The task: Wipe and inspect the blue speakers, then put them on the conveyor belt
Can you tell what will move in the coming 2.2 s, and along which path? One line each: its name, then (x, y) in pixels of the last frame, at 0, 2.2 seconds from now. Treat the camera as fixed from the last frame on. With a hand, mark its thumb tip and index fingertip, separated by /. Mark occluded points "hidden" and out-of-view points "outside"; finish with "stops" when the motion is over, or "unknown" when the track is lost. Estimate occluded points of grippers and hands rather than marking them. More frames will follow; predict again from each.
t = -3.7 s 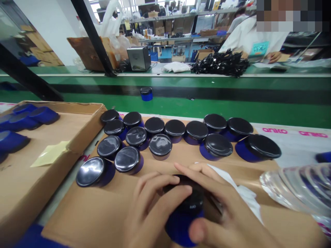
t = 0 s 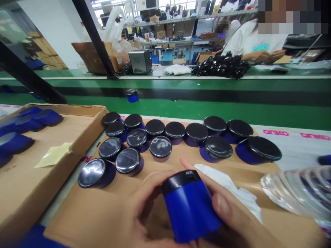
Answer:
left hand: outside/(177, 177) (223, 74)/(210, 72)
right hand: (207, 189)/(182, 163) (214, 153)/(222, 130)

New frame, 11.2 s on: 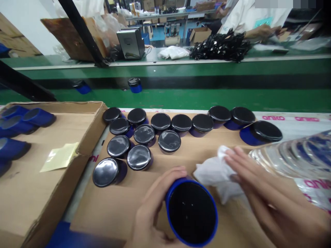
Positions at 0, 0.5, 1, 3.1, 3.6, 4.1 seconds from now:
blue speaker with black cap: (191, 211) (192, 208) (193, 207) (201, 213) (198, 207) (192, 204)
white wiping cloth: (220, 176) (245, 169) stops
left hand: (202, 231)/(186, 172) (210, 233)/(183, 173) (198, 222)/(183, 169) (206, 230)/(198, 179) (193, 218)/(193, 176) (176, 199)/(177, 172)
right hand: (241, 183)/(228, 162) (220, 201)/(207, 176) (203, 205)/(201, 169) (202, 190)/(183, 170) (222, 210)/(192, 169) (198, 232)/(189, 174)

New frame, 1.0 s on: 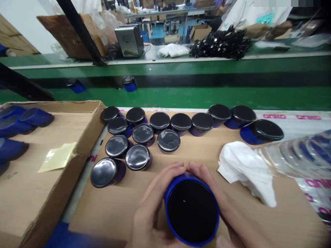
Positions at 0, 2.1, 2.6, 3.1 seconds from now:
blue speaker with black cap: (192, 209) (200, 215) (197, 209) (191, 206)
left hand: (197, 223)/(182, 170) (205, 233)/(197, 180) (192, 220)/(192, 177) (175, 201)/(175, 173)
right hand: (202, 206)/(201, 170) (201, 190)/(183, 170) (222, 212)/(191, 170) (197, 235)/(188, 175)

